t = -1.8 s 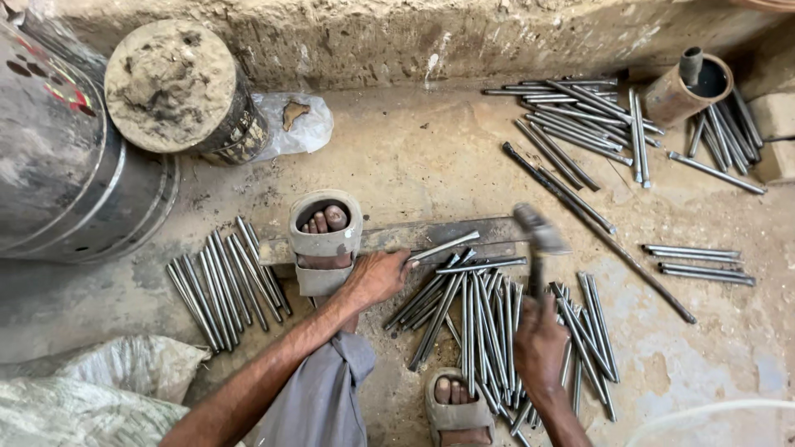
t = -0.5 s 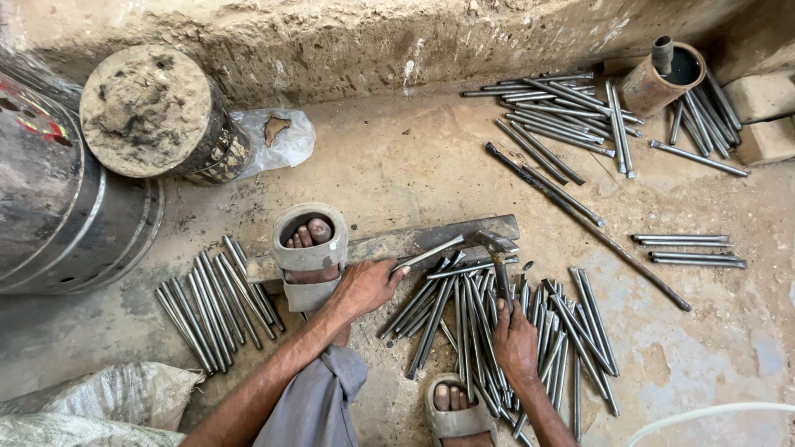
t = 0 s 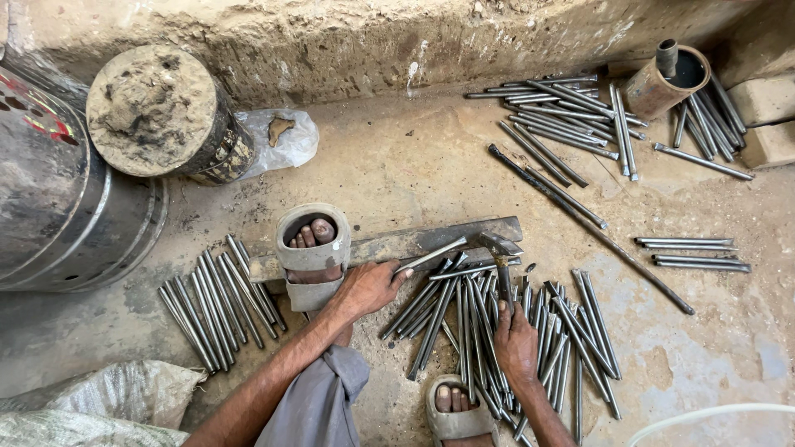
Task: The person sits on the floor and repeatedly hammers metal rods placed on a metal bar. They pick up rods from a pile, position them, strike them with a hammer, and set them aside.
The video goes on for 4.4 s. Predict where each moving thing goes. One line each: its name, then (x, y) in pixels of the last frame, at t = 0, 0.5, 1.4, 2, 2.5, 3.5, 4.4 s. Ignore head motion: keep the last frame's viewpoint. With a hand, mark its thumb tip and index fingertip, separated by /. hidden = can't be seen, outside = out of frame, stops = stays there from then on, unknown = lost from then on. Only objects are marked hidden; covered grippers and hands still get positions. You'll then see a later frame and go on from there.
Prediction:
hammer: (503, 266) (504, 266) (505, 264) (507, 264) (513, 256) (487, 262) (499, 249)
left hand: (406, 274)/(397, 274) (407, 275)/(396, 275) (408, 275)/(396, 274) (408, 276)/(396, 275) (406, 272)/(399, 268) (399, 266)/(394, 256) (398, 262)/(398, 250)
right hand: (507, 308)/(514, 303) (508, 309)/(511, 304) (508, 308)/(512, 303) (510, 306)/(509, 305) (520, 301)/(521, 304) (501, 306)/(511, 301) (519, 293)/(518, 296)

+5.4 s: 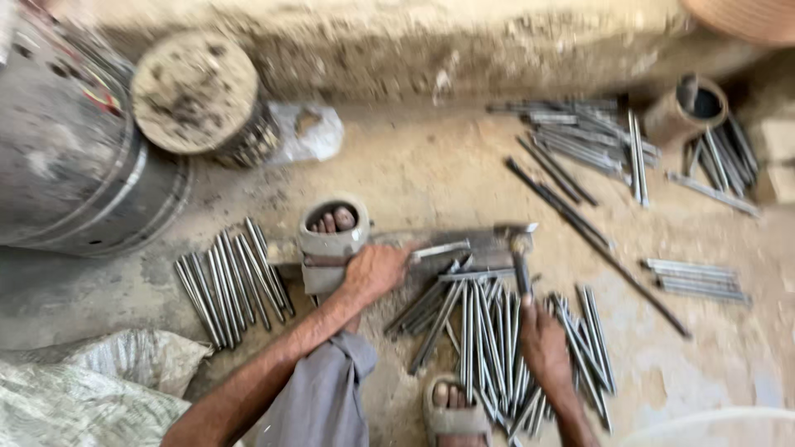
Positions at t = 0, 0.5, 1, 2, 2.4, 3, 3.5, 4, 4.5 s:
hammer: (519, 257) (498, 258) (498, 269) (499, 276) (499, 278) (501, 279) (504, 278) (485, 275) (519, 268)
steel rod: (437, 250) (436, 250) (435, 250) (428, 255) (441, 260) (453, 262) (441, 257) (433, 262) (444, 257)
left hand: (405, 262)/(413, 244) (405, 264)/(408, 245) (410, 264)/(406, 252) (401, 263)/(396, 259) (410, 268)/(400, 265) (426, 280)/(415, 262) (417, 273)/(422, 281) (415, 274)/(399, 286) (420, 270)/(413, 273)
right hand: (527, 300)/(526, 321) (514, 300)/(510, 311) (512, 309)/(507, 327) (504, 313)/(499, 320) (501, 316)/(507, 316) (502, 315)/(503, 319) (506, 316)/(507, 317) (497, 315)/(499, 319) (519, 307)/(506, 306)

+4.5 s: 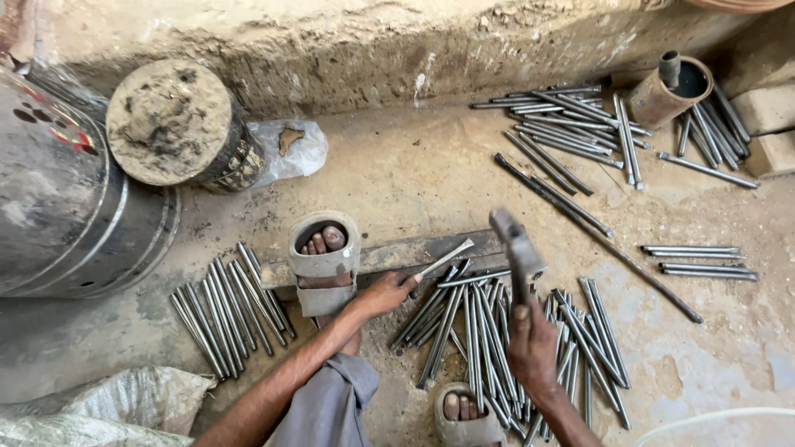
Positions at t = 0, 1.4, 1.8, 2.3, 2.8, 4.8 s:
hammer: (518, 266) (516, 269) (508, 277) (515, 286) (494, 276) hidden
steel rod: (442, 260) (445, 265) (447, 268) (446, 268) (438, 269) (509, 349)
left hand: (419, 276)/(412, 279) (422, 276)/(412, 269) (422, 286)/(419, 297) (422, 284)/(406, 292) (418, 285)/(408, 292) (275, 325)/(238, 316)
right hand: (522, 306)/(508, 305) (529, 320)/(520, 345) (521, 327)/(512, 332) (519, 324)/(511, 325) (510, 325)/(503, 345) unknown

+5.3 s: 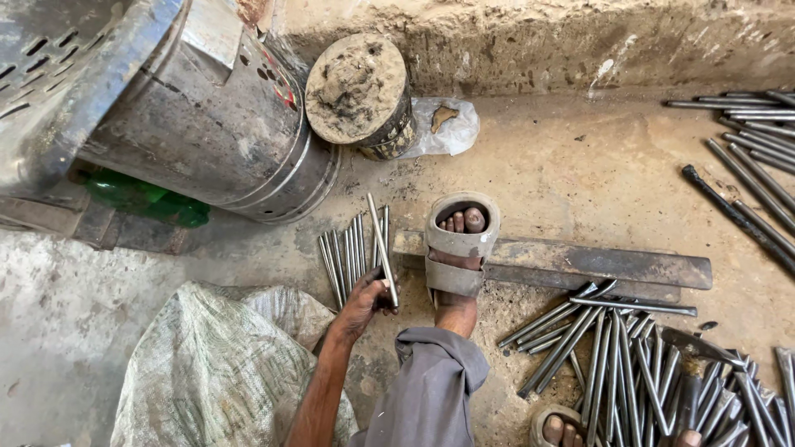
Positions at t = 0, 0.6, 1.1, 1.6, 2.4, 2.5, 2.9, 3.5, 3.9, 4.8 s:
hammer: hidden (676, 368) (665, 364) (662, 339) (723, 300) (716, 305) (786, 298) outside (776, 285) (642, 319)
steel rod: (383, 250) (476, 227) (599, 284) (584, 271) (585, 274) (585, 273) (586, 273) (586, 272) (583, 275) (577, 286)
left hand: (392, 280)/(398, 274) (462, 283)/(479, 274) (533, 289)/(535, 272) (525, 290)/(532, 272) (521, 289)/(531, 275) (520, 289)/(532, 274) (523, 289)/(532, 273) (526, 287)/(530, 273) (528, 289)/(532, 275) (540, 286)/(530, 281)

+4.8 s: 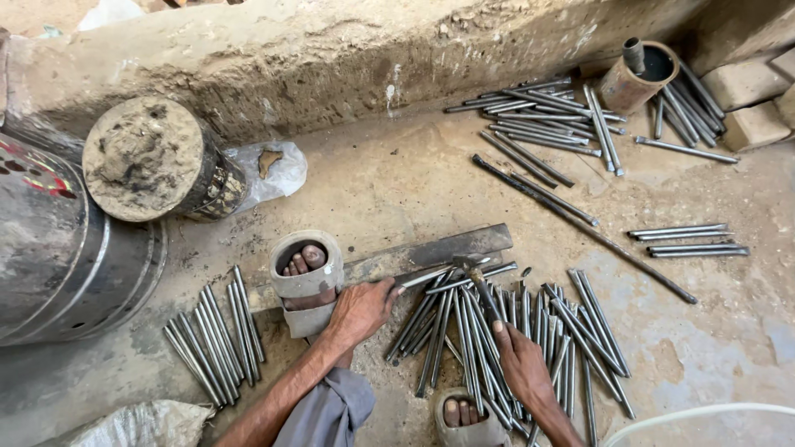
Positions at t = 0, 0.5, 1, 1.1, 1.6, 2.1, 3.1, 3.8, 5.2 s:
hammer: (481, 286) (477, 272) (567, 273) (481, 271) (488, 267) (494, 262) (496, 254) (533, 238) (493, 264)
steel rod: (424, 278) (422, 269) (428, 268) (425, 268) (427, 266) (426, 266) (426, 266) (423, 270) (401, 282)
right hand: (499, 324)/(496, 344) (499, 309)/(499, 323) (524, 307)/(517, 317) (506, 304)/(506, 312) (509, 299)/(506, 309) (506, 300)/(512, 315) (524, 300)/(519, 320) (546, 299)/(537, 326) (507, 305)/(503, 327)

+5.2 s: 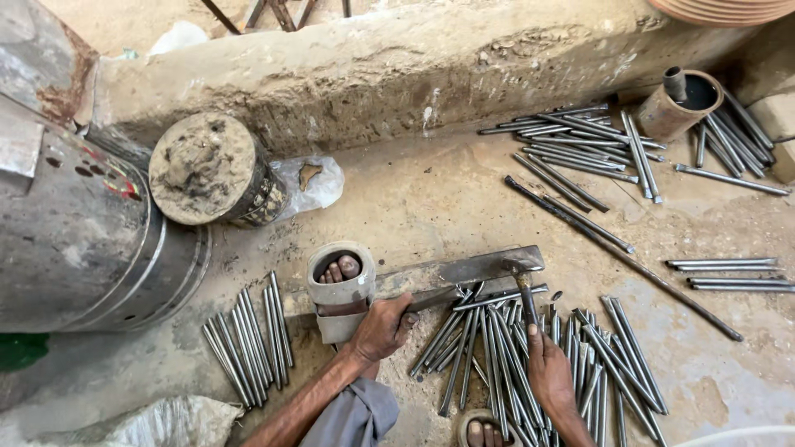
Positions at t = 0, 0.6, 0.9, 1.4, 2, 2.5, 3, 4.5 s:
hammer: (523, 287) (522, 284) (503, 287) (594, 260) (507, 292) (500, 292) (490, 293) (514, 300)
steel rod: (431, 299) (448, 285) stops
right hand: (536, 330)/(531, 352) (544, 331)/(537, 351) (527, 326)/(527, 342) (570, 319)/(558, 344) (533, 321)/(537, 335) (526, 328)/(529, 348) (515, 328)/(513, 344) (528, 347)/(533, 349)

